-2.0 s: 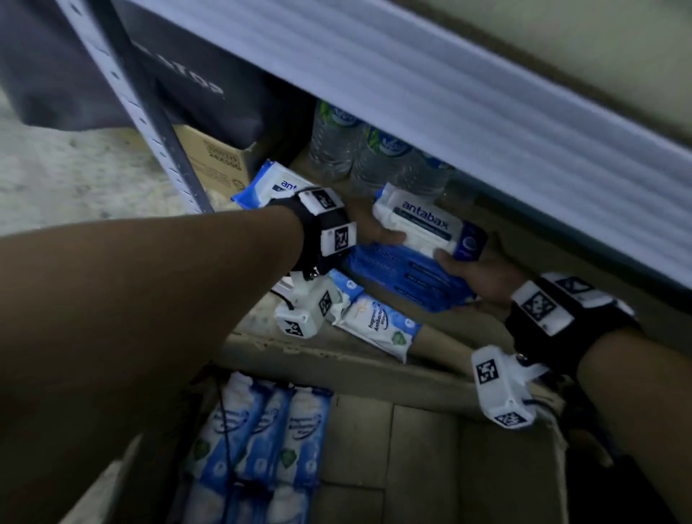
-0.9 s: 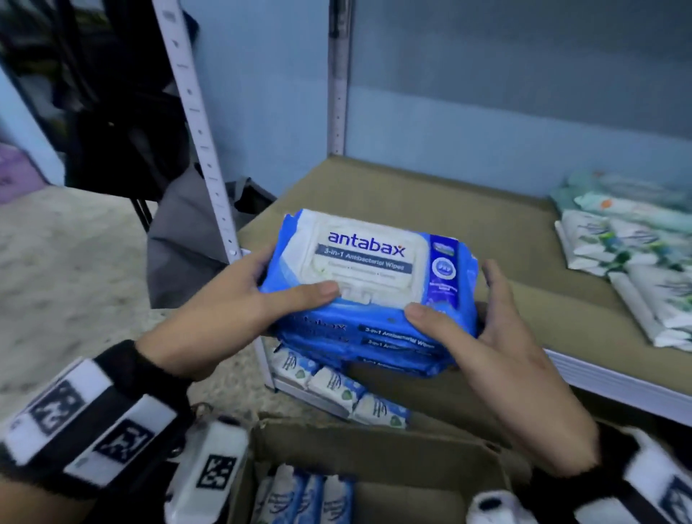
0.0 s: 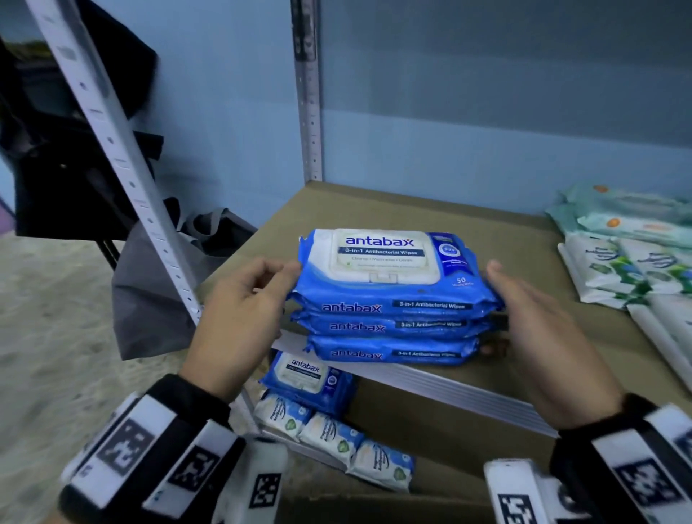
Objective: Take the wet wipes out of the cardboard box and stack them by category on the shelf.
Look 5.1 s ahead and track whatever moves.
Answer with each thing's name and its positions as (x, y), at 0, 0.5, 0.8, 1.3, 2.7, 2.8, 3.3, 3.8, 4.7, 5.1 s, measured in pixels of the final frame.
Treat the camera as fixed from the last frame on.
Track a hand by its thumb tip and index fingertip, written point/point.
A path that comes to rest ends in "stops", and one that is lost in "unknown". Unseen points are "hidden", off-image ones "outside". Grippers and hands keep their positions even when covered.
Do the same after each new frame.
stack of three blue Antabax wipe packs: (391, 294) (390, 295) (391, 297) (394, 298) (394, 295) (393, 294) (395, 296) (393, 298) (323, 306) (326, 305)
left hand: (294, 259)/(306, 281) (299, 272)/(302, 280) (290, 267)/(303, 284) (305, 302)/(304, 309) (303, 325)/(308, 336) (303, 322)/(305, 336) (302, 301)/(299, 316) (298, 312)/(288, 327) (269, 321)/(274, 311) (259, 332)/(269, 310)
right hand: (491, 264)/(460, 280) (485, 276)/(484, 285) (503, 281)/(494, 294) (481, 316)/(491, 323) (482, 335)/(486, 341) (483, 335)/(487, 342) (486, 315)/(482, 327) (494, 332)/(495, 326) (338, 368)/(342, 249) (375, 356)/(345, 247)

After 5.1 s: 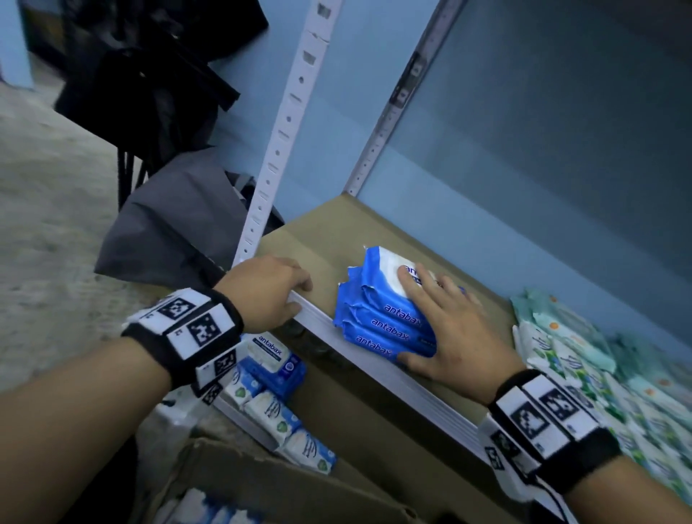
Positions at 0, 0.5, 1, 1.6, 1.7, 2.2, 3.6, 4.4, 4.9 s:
stack of three blue Antabax wipe packs: (394, 305) (391, 296) (379, 255) (374, 221) (373, 219) (369, 202) (384, 203) stops
left hand: (301, 302)/(311, 288) (302, 300)/(309, 287) (308, 291)/(308, 289) (310, 286)/(311, 289) (310, 285)/(312, 288) (305, 280)/(312, 285) (265, 356)/(269, 337) (276, 369)/(249, 343) (271, 355)/(243, 334)
right hand: (393, 354)/(403, 268) (396, 340)/(406, 263) (378, 287)/(390, 222) (370, 248)/(380, 193) (370, 246)/(380, 190) (368, 228)/(376, 177) (316, 392)/(317, 366) (279, 386)/(294, 386) (271, 371)/(287, 374)

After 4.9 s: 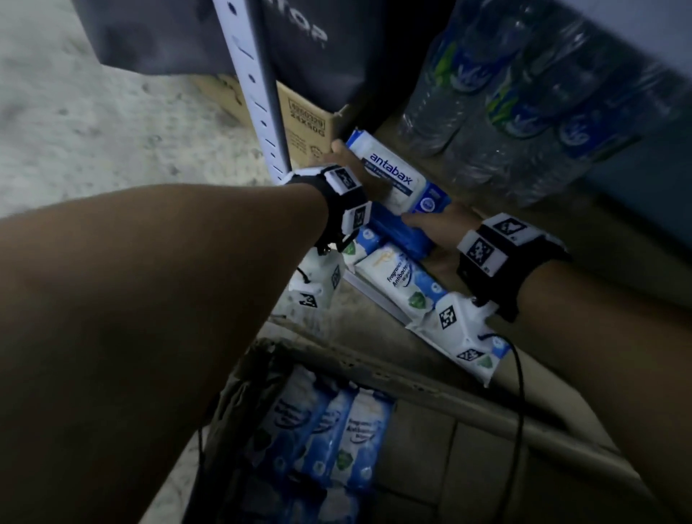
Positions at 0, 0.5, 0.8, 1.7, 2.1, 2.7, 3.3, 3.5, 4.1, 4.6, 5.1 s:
stack of two blue Antabax wipe packs: (394, 192) (436, 190) (453, 220) hidden hidden hidden hidden hidden hidden hidden hidden
left hand: (393, 184)/(344, 151) (423, 181)/(378, 142) (460, 214)/(391, 138) unknown
right hand: (395, 212)/(421, 214) (440, 221)/(451, 218) (455, 259)/(472, 225) unknown

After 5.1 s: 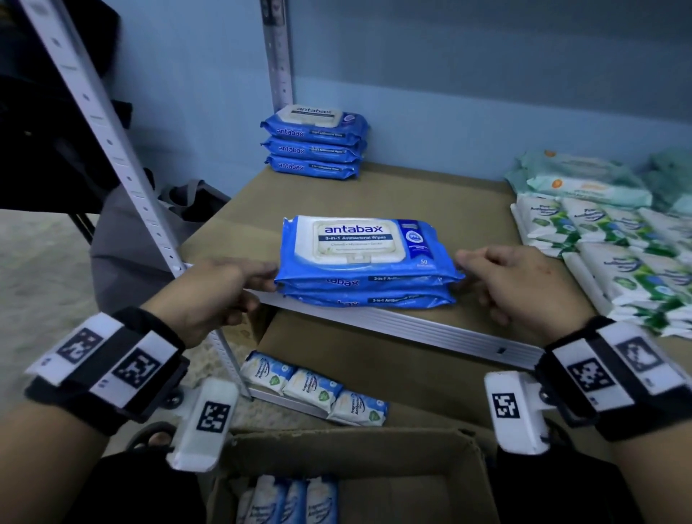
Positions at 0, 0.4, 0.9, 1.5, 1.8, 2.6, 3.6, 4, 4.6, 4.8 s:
stack of two blue Antabax wipe packs: (364, 260) (367, 259) (366, 261) (359, 262) (359, 261) (409, 264) (404, 231) (404, 207) (400, 179) (400, 172)
left hand: (277, 265)/(282, 275) (286, 254)/(283, 259) (322, 233)/(327, 226) (340, 246)/(347, 249) (320, 249)/(305, 225) (377, 255)/(364, 241) (307, 278)/(303, 259) stops
right hand: (458, 250)/(456, 273) (453, 265)/(465, 252) (427, 239)/(412, 229) (395, 257)/(381, 254) (369, 303)/(383, 255) (420, 316)/(430, 263) (422, 256)/(423, 225) (419, 226)/(418, 199) (417, 188)/(413, 170) (418, 183)/(414, 165)

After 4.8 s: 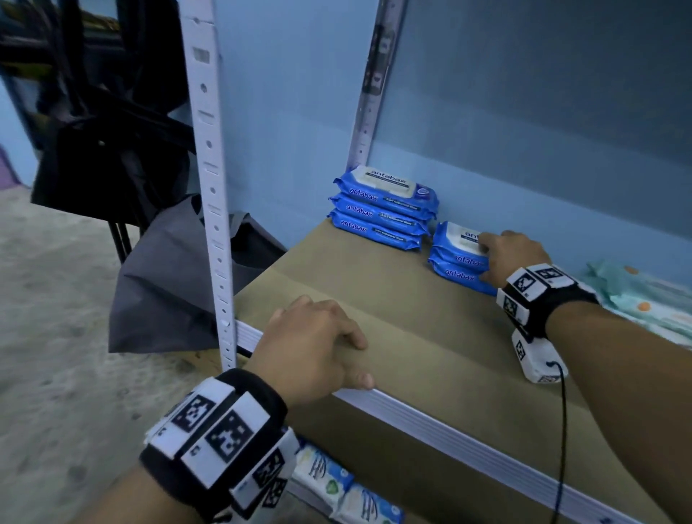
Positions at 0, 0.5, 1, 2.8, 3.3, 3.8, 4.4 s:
stack of two blue Antabax wipe packs: (470, 257) (468, 246) (480, 246) hidden hidden hidden (489, 252)
small white and blue wipes pack: (321, 476) (321, 476) (321, 476) (322, 481) (336, 470) (351, 459) (360, 504)
small white and blue wipes pack: (369, 508) (369, 508) (369, 508) (368, 516) (369, 517) (402, 486) (435, 500)
left hand: (383, 380)/(368, 343) (383, 382)/(367, 339) (379, 381)/(368, 345) (319, 465)/(320, 437) unknown
right hand: (489, 273)/(486, 253) (484, 263)/(482, 243) (467, 288)/(476, 248) outside/(383, 496) outside/(379, 495) (390, 495)/(407, 480) outside/(455, 513)

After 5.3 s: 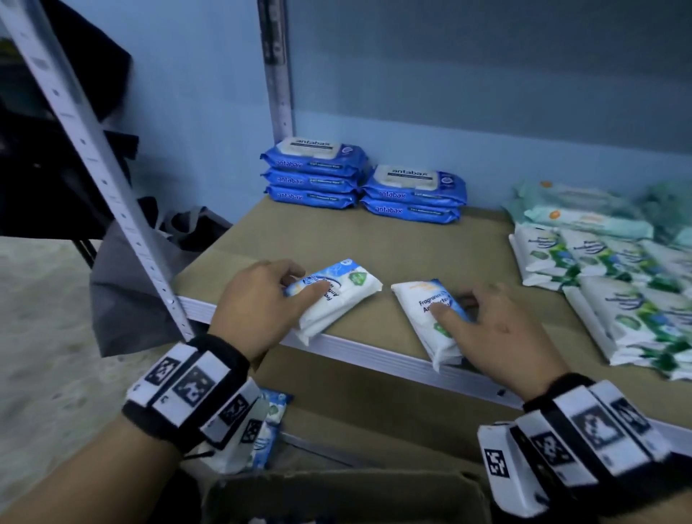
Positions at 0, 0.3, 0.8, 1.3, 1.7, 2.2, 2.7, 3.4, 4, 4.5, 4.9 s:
small white and blue wipes pack: (333, 294) (331, 294) (313, 291) (326, 287) (355, 309) (366, 310) (364, 310) (334, 299) (236, 265) (253, 226) (272, 210)
small white and blue wipes pack: (432, 317) (434, 316) (434, 317) (428, 319) (421, 318) (420, 317) (419, 317) (386, 306) (282, 276) (287, 244) (292, 223)
left hand: (330, 282)/(306, 277) (334, 336)/(303, 266) (270, 293)/(257, 281) (326, 276)/(308, 269) (353, 301)/(345, 284) (371, 305)/(351, 283) (362, 310)/(351, 285) (347, 333)/(328, 289) (229, 290)/(249, 267) (240, 247)/(258, 233) (256, 222)/(266, 208)
right hand: (432, 306)/(450, 299) (418, 325)/(438, 297) (427, 313)/(439, 291) (436, 323)/(439, 302) (423, 320)/(433, 300) (413, 322)/(428, 301) (414, 321)/(428, 300) (376, 338)/(394, 315) (283, 307)/(289, 281) (290, 273)/(295, 253) (297, 245)/(304, 231)

